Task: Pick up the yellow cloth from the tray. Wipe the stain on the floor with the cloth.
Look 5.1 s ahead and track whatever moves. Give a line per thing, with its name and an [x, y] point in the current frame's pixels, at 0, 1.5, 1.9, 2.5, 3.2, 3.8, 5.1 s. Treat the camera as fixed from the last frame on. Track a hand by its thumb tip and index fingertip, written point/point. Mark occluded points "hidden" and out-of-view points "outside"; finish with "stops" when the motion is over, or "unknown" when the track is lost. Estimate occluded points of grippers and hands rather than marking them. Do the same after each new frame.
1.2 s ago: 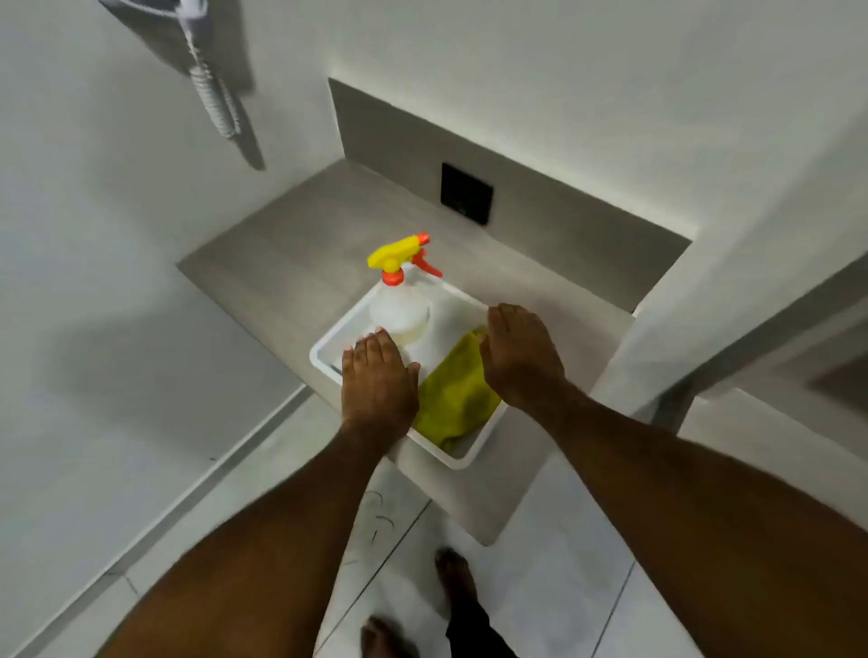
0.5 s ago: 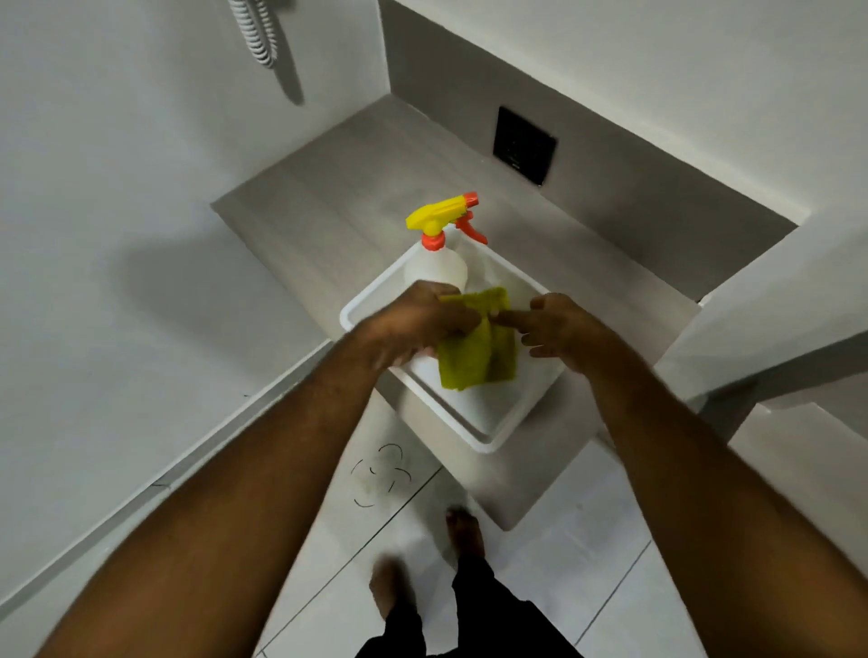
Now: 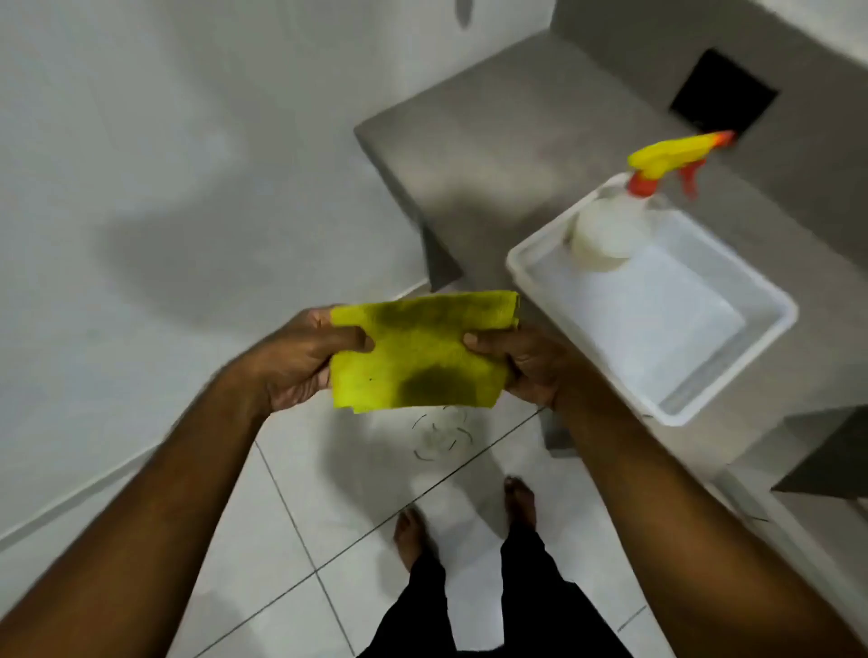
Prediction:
yellow cloth: [422, 350] [455, 421] [430, 417] [436, 438] [446, 426] [418, 430] [414, 433]
left hand: [371, 354]/[391, 330] [406, 467]/[382, 425] [405, 466]/[381, 425] [403, 470]/[380, 425] [403, 471]/[381, 426] [402, 471]/[380, 426] [397, 467]/[382, 430]
right hand: [458, 342]/[446, 323] [450, 424]/[445, 409] [425, 423]/[417, 408] [434, 448]/[420, 439] [439, 417]/[456, 411] [409, 438]/[408, 417] [421, 441]/[425, 441]

